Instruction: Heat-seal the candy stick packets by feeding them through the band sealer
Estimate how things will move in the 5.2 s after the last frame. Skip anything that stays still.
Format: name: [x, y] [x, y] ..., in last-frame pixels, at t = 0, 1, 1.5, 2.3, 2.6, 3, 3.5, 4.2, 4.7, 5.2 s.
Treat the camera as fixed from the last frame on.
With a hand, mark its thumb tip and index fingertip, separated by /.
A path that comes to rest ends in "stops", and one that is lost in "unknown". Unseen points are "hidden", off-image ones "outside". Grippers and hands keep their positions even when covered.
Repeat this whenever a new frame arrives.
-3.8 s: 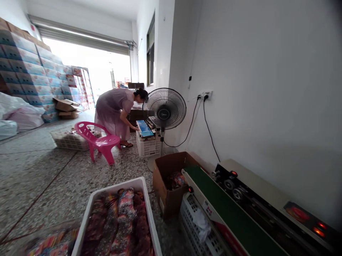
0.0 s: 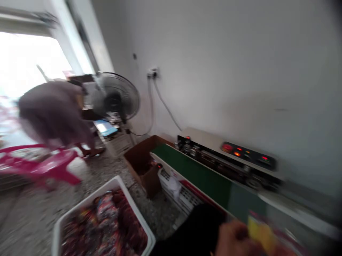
stack of candy stick packets: [267, 238] [324, 249] [314, 244] [319, 254] [318, 252] [307, 247] [312, 248] [298, 241] [318, 253] [311, 248]
candy stick packet: hidden hidden hidden [271, 215] [275, 219] [247, 201] [202, 171] [202, 171] hidden hidden
candy stick packet: hidden hidden hidden hidden hidden hidden [286, 223] [217, 179] [190, 161] [190, 161]
candy stick packet: hidden hidden hidden hidden hidden hidden hidden hidden [273, 220] [252, 207]
left hand: [258, 233]/[256, 232] [298, 221]/[294, 223] [290, 214]/[283, 215] [263, 197]/[259, 196] [267, 213]/[274, 209] [244, 198]/[248, 194] [277, 222]/[279, 212] [225, 187]/[230, 183] [268, 216]/[273, 212] [250, 201]/[253, 199]
right hand: [238, 218]/[245, 209] [314, 237]/[332, 241] [325, 220]/[328, 211] [300, 234]/[289, 223] [302, 234]/[287, 221] [284, 224]/[276, 213] [298, 230]/[282, 219] [273, 211]/[261, 199] [300, 235]/[289, 227] [285, 225]/[271, 216]

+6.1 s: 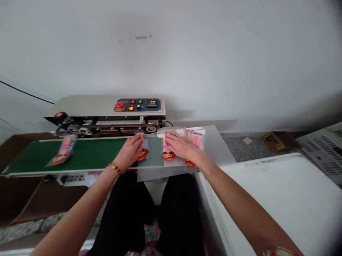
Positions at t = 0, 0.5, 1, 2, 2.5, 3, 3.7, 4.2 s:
stack of candy stick packets: [182, 147] [194, 150] [184, 150] [182, 148] [190, 149] [178, 147] [183, 148] [189, 147]
candy stick packet: [142, 148] [91, 149] [91, 149] hidden hidden hidden hidden hidden
candy stick packet: hidden [163, 149] [125, 139] [33, 147] hidden hidden hidden hidden
candy stick packet: hidden hidden hidden [142, 147] [91, 149] [91, 149] hidden hidden
candy stick packet: hidden hidden hidden hidden [170, 149] [136, 147] [70, 148] [70, 148]
candy stick packet: hidden hidden hidden hidden hidden hidden [152, 148] [104, 148]
left hand: [141, 146]/[144, 140] [166, 148]/[168, 139] [135, 146]/[139, 139] [142, 150]/[145, 139] [173, 150]/[175, 139] [139, 147]/[140, 140] [151, 150]/[154, 140] [168, 147]/[170, 138]
right hand: [169, 144]/[165, 143] [188, 146]/[185, 143] [178, 143]/[172, 141] [167, 144]/[163, 142] [187, 145]/[183, 140] [166, 144]/[161, 140] [179, 145]/[175, 139] [182, 143]/[177, 137]

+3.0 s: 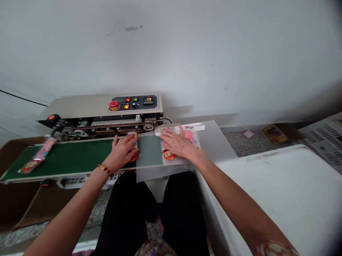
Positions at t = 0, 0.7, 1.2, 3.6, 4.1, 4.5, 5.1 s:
stack of candy stick packets: [177, 145] [183, 145] [189, 144] hidden hidden hidden hidden
candy stick packet: [134, 147] [63, 152] [63, 152] hidden hidden hidden hidden
candy stick packet: hidden [150, 147] [100, 150] hidden hidden hidden hidden
small stack of candy stick packets: hidden hidden hidden [201, 179] [228, 176] [186, 149] [174, 140]
left hand: [136, 146]/[138, 139] [150, 149]/[153, 138] [167, 145]/[169, 136] unknown
right hand: [164, 142]/[159, 139] [178, 143]/[173, 137] [181, 141]/[176, 135] [201, 181]/[199, 177] [229, 182]/[224, 185] [186, 162]/[184, 146] [179, 134]/[179, 134]

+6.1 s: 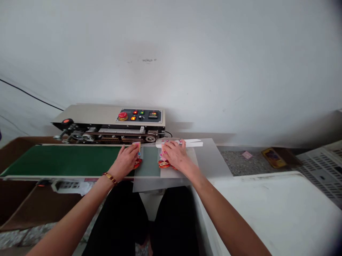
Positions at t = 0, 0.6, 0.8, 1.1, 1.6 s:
small stack of candy stick packets: [166, 156] [177, 159] [178, 158] [168, 159] [156, 158]
candy stick packet: [137, 156] [69, 152] [69, 152] [69, 152] hidden
candy stick packet: hidden [165, 159] [158, 157] [133, 156] [83, 156]
left hand: [140, 155]/[144, 150] [164, 160]/[168, 151] [158, 159]/[162, 151] [134, 157]/[137, 150] [158, 160]/[162, 150]
right hand: [165, 151]/[163, 150] [171, 149]/[167, 150] [179, 150]/[174, 149] [170, 154]/[164, 150] [184, 162]/[178, 157]

